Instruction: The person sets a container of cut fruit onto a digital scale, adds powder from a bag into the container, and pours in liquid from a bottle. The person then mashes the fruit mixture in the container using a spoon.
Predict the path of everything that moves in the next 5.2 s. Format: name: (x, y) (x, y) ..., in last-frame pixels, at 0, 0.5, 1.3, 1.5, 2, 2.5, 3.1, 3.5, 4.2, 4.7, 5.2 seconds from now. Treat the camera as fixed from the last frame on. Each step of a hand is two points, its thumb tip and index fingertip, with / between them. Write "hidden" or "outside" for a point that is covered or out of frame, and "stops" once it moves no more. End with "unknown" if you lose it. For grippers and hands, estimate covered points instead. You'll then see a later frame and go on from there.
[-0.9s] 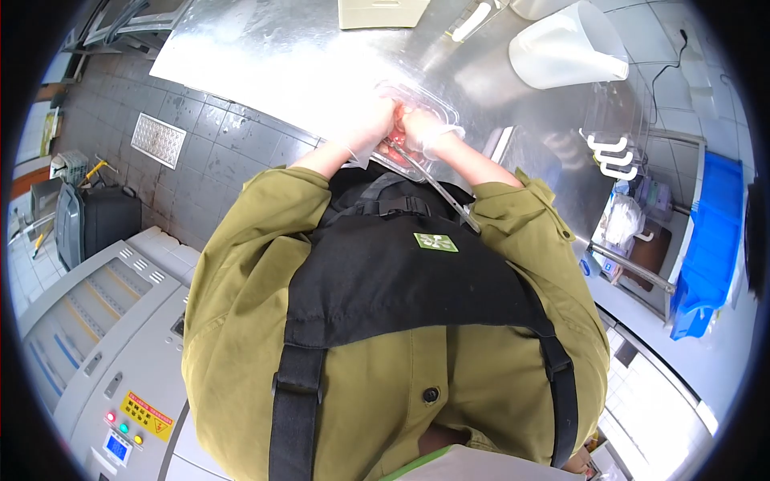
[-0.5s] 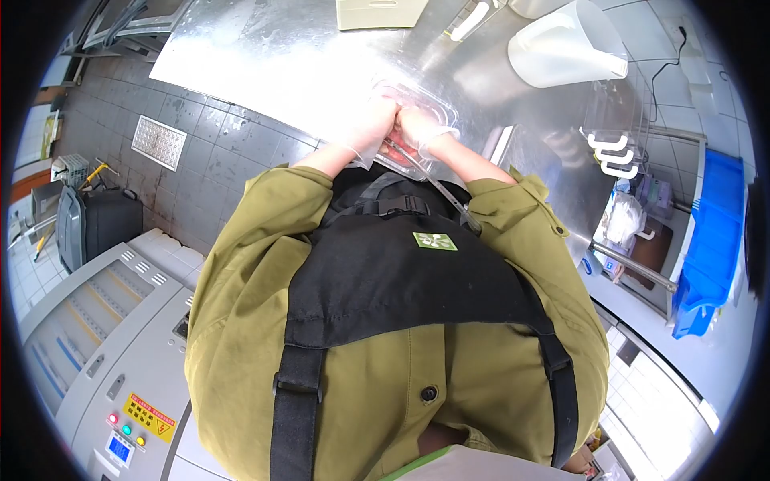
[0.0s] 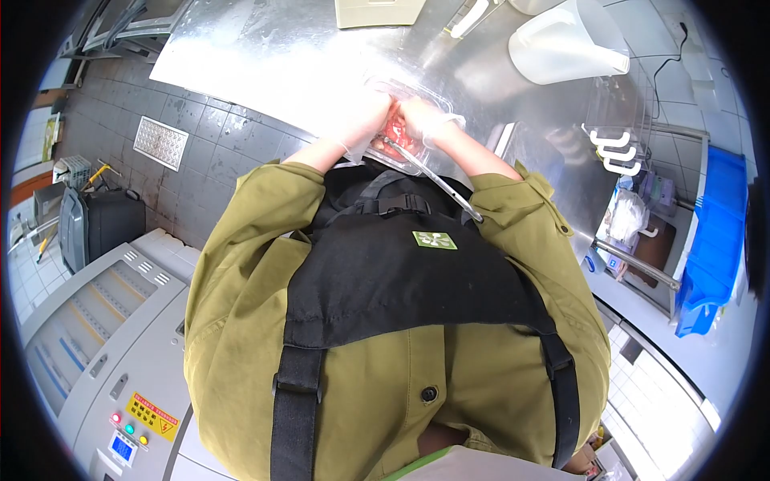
long-handled metal ladle: (428, 172) (428, 172) (428, 172) (428, 172) (428, 172) (435, 179) (459, 125) (463, 119) (466, 118) (457, 117) (457, 117)
red cut fruit pieces: (396, 124) (388, 123) (393, 132) (397, 136) (397, 140) (391, 142) (400, 136) (401, 141) (404, 142) (397, 139) (391, 141)
left hand: (386, 106)/(388, 106) (371, 116)/(372, 109) (378, 148)/(384, 130) (378, 148)/(380, 137) (385, 134)/(386, 130) (387, 132)/(383, 127) (384, 147)/(381, 145) (390, 158)/(390, 153) (393, 153)/(387, 148) (386, 130)/(380, 120) (386, 128)/(378, 123)
right hand: (407, 121)/(406, 122) (386, 109)/(386, 113) (388, 114)/(388, 121) (385, 107)/(382, 108) (384, 104)/(379, 110) (393, 153)/(388, 147) (417, 119)/(418, 117) (408, 110)/(397, 90) (405, 102)/(394, 87) (402, 145)/(402, 130) (391, 116)/(389, 124)

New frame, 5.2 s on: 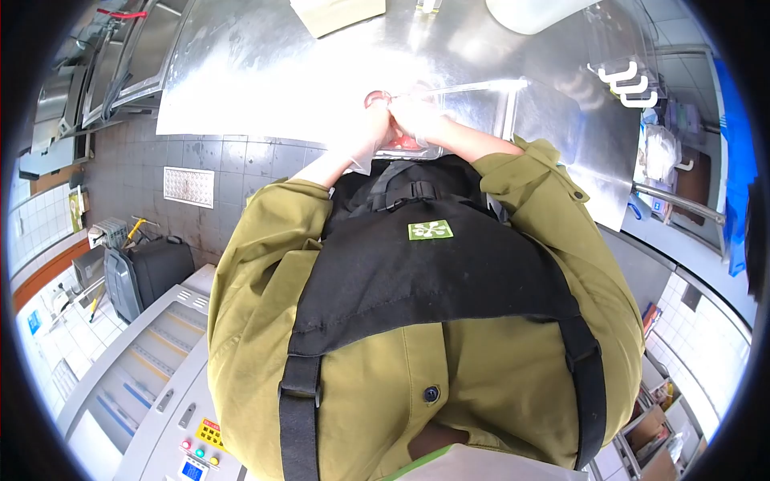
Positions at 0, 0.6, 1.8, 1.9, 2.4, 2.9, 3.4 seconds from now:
left hand: (389, 119)/(381, 116) (404, 127)/(391, 124) (399, 143)/(397, 142) (400, 143)/(399, 141) (403, 134)/(402, 131) (402, 135)/(400, 130) (402, 129)/(397, 123)
right hand: (387, 106)/(389, 114) (409, 139)/(412, 136) (401, 116)/(403, 108) (403, 121)/(406, 119) (401, 122)/(402, 122) (414, 134)/(411, 134) (406, 135)/(406, 131)

